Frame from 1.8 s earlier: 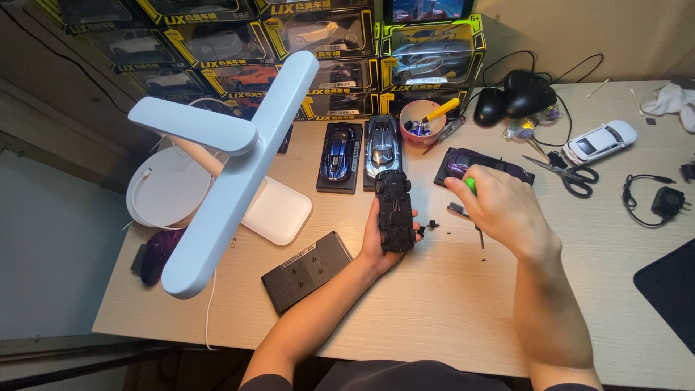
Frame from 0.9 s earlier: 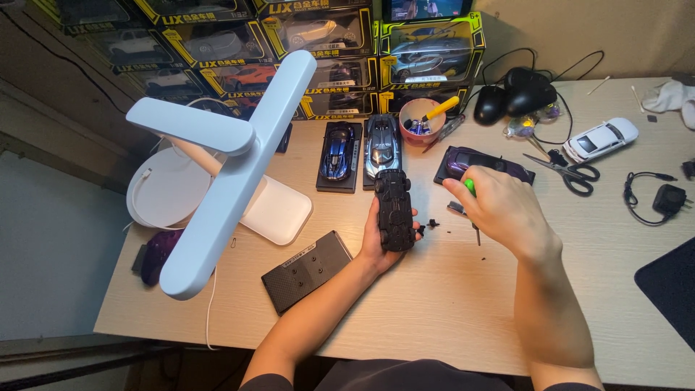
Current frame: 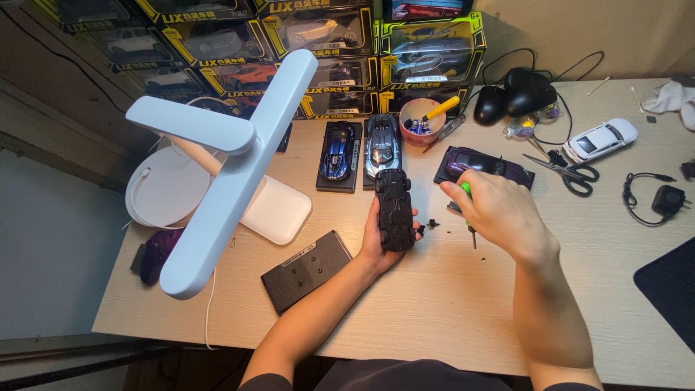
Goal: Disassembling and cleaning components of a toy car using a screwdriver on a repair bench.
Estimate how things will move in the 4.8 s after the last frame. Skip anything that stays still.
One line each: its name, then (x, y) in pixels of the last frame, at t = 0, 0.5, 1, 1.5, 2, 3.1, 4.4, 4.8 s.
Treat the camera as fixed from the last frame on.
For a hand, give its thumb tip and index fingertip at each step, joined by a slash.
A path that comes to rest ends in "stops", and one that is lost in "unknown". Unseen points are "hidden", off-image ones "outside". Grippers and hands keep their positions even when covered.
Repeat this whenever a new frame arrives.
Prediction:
green-handled screwdriver: (468, 198) (467, 198) (477, 199) (441, 201) (466, 186) (420, 222) stops
left hand: (376, 196)/(409, 205) (375, 197)/(409, 204) (375, 196)/(408, 205) (371, 201)/(411, 208) (377, 205)/(419, 214) (362, 199)/(401, 203) (353, 196)/(401, 204) (356, 197)/(401, 204)
right hand: (450, 184)/(460, 197) (448, 187)/(459, 198) (457, 184)/(472, 195) (424, 200)/(425, 185) (459, 192)/(467, 186) (408, 227)/(415, 216) (415, 219)/(421, 209) (410, 223)/(418, 213)

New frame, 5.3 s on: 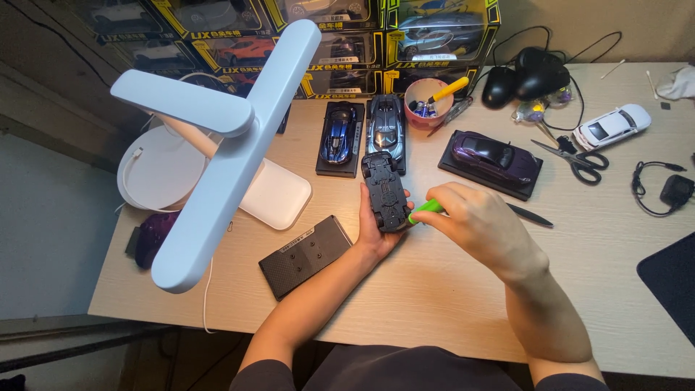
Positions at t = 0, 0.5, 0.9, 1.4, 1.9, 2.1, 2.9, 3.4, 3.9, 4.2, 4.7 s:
green-handled screwdriver: (427, 211) (420, 222) (423, 216) (428, 217) (425, 220) (426, 216) (428, 219) (425, 225) (426, 223) (428, 218) (427, 223)
right hand: (416, 213)/(431, 202) (418, 224)/(421, 217) (413, 219)/(428, 213) (415, 222)/(432, 210) (418, 223)/(429, 214) (415, 224)/(428, 211) (418, 222)/(429, 215) (413, 222)/(424, 217) (417, 223)/(425, 215) (417, 218)/(428, 204) (427, 225)/(422, 202)

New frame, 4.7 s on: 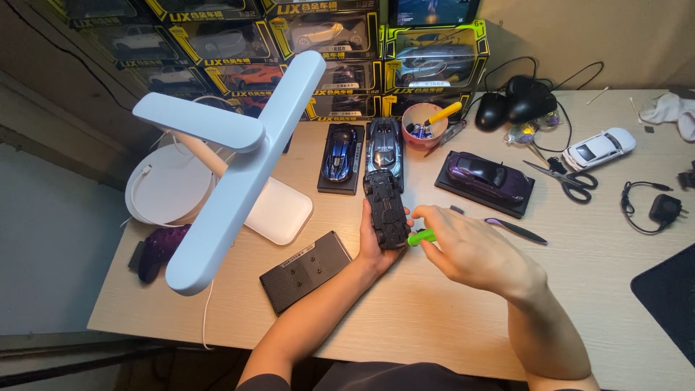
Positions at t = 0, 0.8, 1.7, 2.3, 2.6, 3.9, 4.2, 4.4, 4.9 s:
black toy car: (387, 210) (387, 209) (387, 209) (388, 209) (388, 209) (435, 223) (441, 242) (442, 247) (444, 251)
green-handled screwdriver: (424, 237) (424, 235) (426, 233) (427, 233) (428, 231) (425, 279) (419, 287) (421, 292) (426, 295)
left hand: (362, 199)/(403, 206) (363, 200)/(403, 207) (363, 199)/(402, 205) (364, 199)/(402, 205) (363, 200)/(402, 207) (440, 248)/(422, 195) (440, 265)/(439, 219) (440, 268)/(440, 225) (443, 271)/(442, 231)
right hand: (424, 239)/(419, 216) (419, 234)/(422, 217) (425, 237)/(426, 215) (424, 235)/(428, 217) (427, 235)/(427, 213) (423, 232)/(424, 240) (423, 235)/(421, 241) (427, 233)/(423, 238) (420, 234)/(411, 235)

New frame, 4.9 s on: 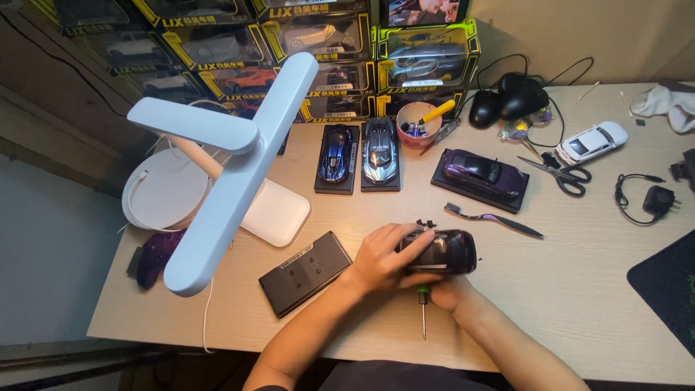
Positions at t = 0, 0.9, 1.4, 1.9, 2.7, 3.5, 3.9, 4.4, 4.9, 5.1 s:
black toy car: (438, 251) (370, 204) (385, 208) (404, 220) (406, 216) (397, 205) (393, 203) stops
green-handled screwdriver: (422, 295) (426, 281) (454, 218) (483, 231) (465, 230) (448, 226) (426, 236) (425, 234) (423, 239) (420, 239)
left hand: (438, 271)/(434, 231) (342, 195)/(384, 193) (393, 227)/(404, 206) (405, 231)/(407, 212) (403, 234)/(426, 219) (398, 219)/(414, 208) (394, 216)/(406, 207) (393, 214)/(407, 206) (392, 212)/(391, 203) (392, 212)/(390, 203)
right hand: (414, 235)/(406, 237) (426, 242)/(414, 257) (441, 221)/(446, 217) (479, 241)/(483, 223) (479, 244)/(471, 220) (453, 240)/(452, 219) (432, 240)/(430, 232) (428, 235)/(429, 230) (434, 245)/(423, 237) (425, 243)/(422, 233)

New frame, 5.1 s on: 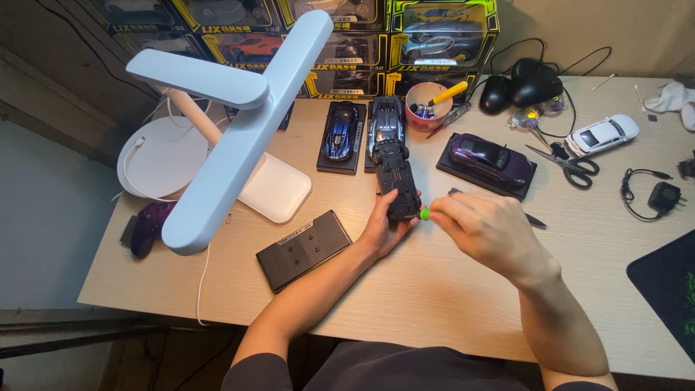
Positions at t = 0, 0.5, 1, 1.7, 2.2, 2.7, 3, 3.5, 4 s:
black toy car: (395, 180) (396, 180) (404, 184) (435, 212) (379, 175) (392, 185) (393, 185) (395, 189) (406, 193)
green-handled screwdriver: (430, 213) (444, 202) (428, 249) (427, 260) (484, 227) (482, 224) (481, 221) (483, 220) (522, 227)
left hand: (398, 190)/(396, 180) (398, 189)/(394, 177) (409, 212)/(386, 166) (421, 238)/(419, 191) (388, 195)/(375, 169) (399, 202)/(387, 177) (400, 202)/(389, 179) (402, 204)/(392, 181) (392, 196)/(404, 182)
right hand: (435, 217)/(433, 207) (449, 203)/(448, 187) (425, 222)/(409, 211) (416, 223)/(412, 219) (462, 236)/(466, 226) (471, 225)/(473, 220) (470, 223)/(471, 218) (466, 214)/(474, 215) (504, 202)/(503, 232)

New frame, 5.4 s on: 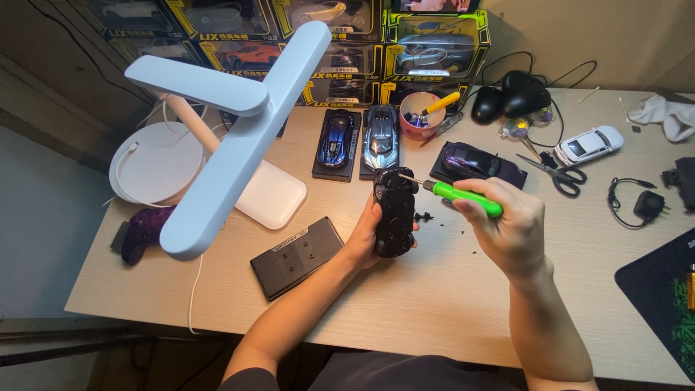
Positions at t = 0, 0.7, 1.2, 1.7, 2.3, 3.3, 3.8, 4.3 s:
left hand: (379, 203)/(395, 184) (405, 227)/(393, 181) (408, 227)/(401, 191) (410, 223)/(407, 199) stops
right hand: (456, 195)/(454, 186) (476, 193)/(493, 232) (465, 197)/(460, 183) (454, 194)/(455, 178) (451, 192)/(457, 186) (453, 194)/(458, 181) (452, 198)/(462, 168) (456, 193)/(466, 168)

